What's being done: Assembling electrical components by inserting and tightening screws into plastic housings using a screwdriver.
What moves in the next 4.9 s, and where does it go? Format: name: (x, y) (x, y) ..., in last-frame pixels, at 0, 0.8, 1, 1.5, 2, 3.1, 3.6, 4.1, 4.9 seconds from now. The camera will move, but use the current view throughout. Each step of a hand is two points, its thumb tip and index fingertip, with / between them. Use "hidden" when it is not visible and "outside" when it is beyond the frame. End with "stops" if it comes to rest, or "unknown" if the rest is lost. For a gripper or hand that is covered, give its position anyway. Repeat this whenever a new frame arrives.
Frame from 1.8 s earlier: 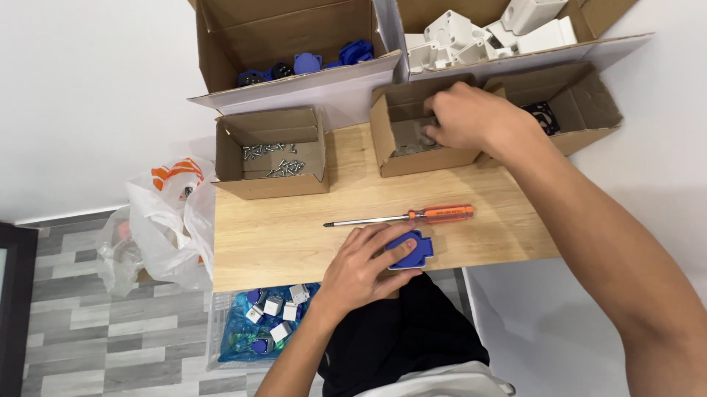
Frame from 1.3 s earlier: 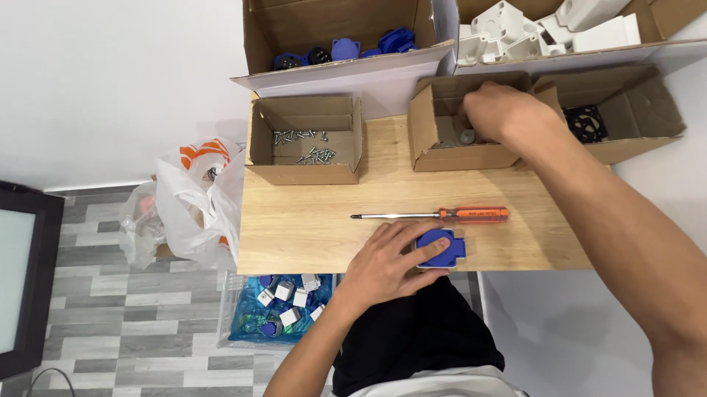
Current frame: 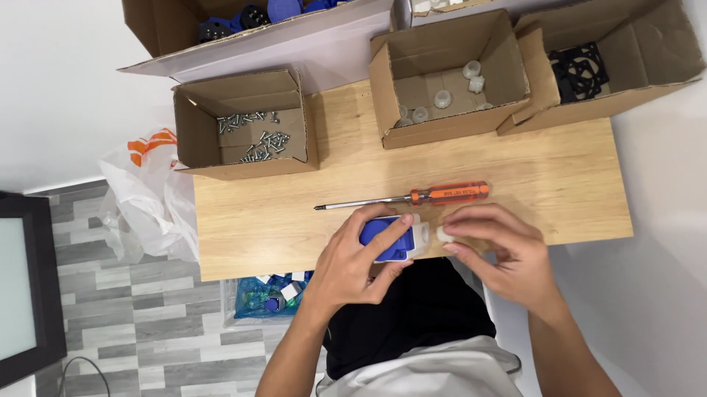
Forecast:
blue and white socket housing: (392, 238) (393, 239) (394, 239) (394, 239) (396, 239) (396, 238) (396, 237) (399, 234) (408, 238)
orange-handled screwdriver: (413, 197) (413, 197) (413, 197) (413, 197) (413, 197) (413, 197) (413, 197) (410, 198) (460, 153)
white plastic cap: (444, 234) (426, 237) (425, 236) (425, 235) (426, 237) (428, 239) hidden hidden hidden
right hand: (445, 246)/(444, 230) (428, 241)/(421, 233) (425, 244)/(425, 235) (438, 244)/(434, 219) (430, 243)/(430, 230) (433, 243)/(428, 233) (429, 238)/(430, 224) (445, 228)/(447, 201) (491, 179)/(517, 147)

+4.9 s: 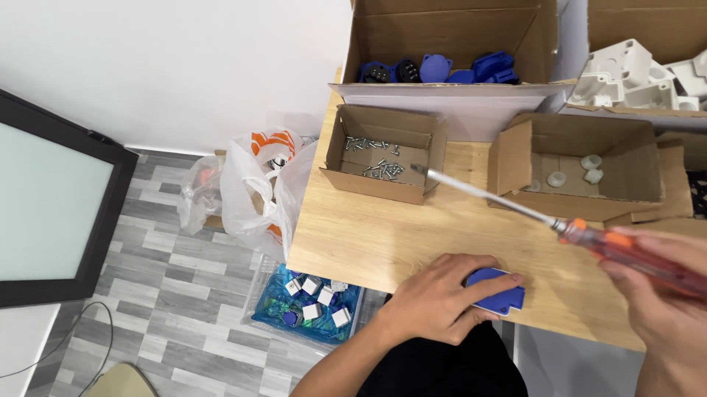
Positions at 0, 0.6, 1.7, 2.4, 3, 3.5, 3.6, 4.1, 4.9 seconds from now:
orange-handled screwdriver: (569, 229) (462, 164) (581, 307) (528, 341) (533, 355) (523, 369) (525, 372) (545, 394) (678, 376)
small metal screw: (397, 150) (397, 151) (426, 247) (407, 288) (401, 303) (399, 314) (402, 320) (440, 355) (507, 317)
left hand: (493, 312)/(516, 277) (493, 308)/(515, 275) (414, 280)/(423, 243) (414, 311)/(417, 289) (403, 316)/(402, 309) (398, 323)/(402, 314) (399, 326)/(404, 318) (439, 357)/(443, 353) (522, 333)/(513, 294)
right hand: (604, 262)/(643, 239) (481, 174)/(497, 155) (654, 339)/(674, 329) (576, 365)/(594, 355) (583, 390)/(616, 378) outside outside outside outside

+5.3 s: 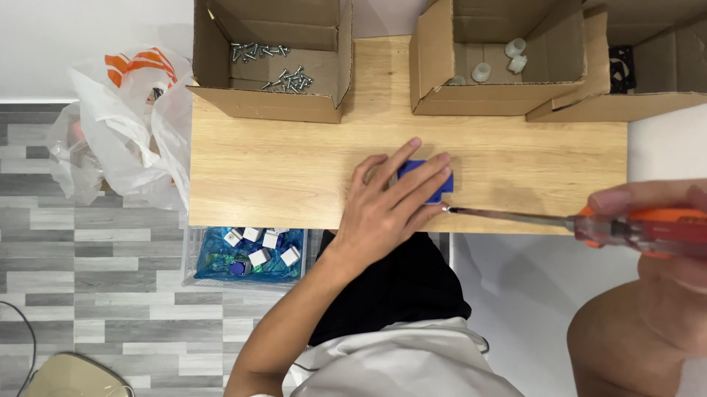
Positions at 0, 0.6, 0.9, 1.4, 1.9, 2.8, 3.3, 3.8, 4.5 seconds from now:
blue and white socket housing: (424, 181) (423, 165) stops
orange-handled screwdriver: (582, 225) (555, 174) (533, 164) (526, 163) (521, 166) stops
small metal screw: (445, 208) (437, 179) (434, 176) (437, 178) (437, 176) (442, 176) (445, 174) (444, 176) (444, 179)
left hand: (449, 201)/(449, 170) (450, 183)/(445, 151) stops
right hand: (669, 256)/(620, 219) (647, 175)/(639, 121) (600, 168)/(593, 103) (568, 169)/(583, 110) (642, 176)/(598, 76) (603, 170)/(598, 90) (541, 189)/(586, 131) (538, 195)/(587, 145) (520, 164)/(553, 131)

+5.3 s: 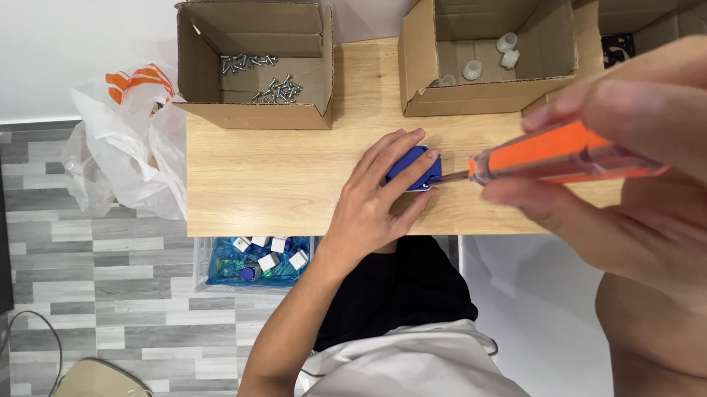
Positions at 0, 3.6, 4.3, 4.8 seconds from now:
orange-handled screwdriver: (497, 164) (503, 182) (497, 166) (505, 174)
right hand: (533, 178)/(523, 117) (476, 247)/(523, 137) (465, 205)/(547, 107) (562, 158)/(524, 162)

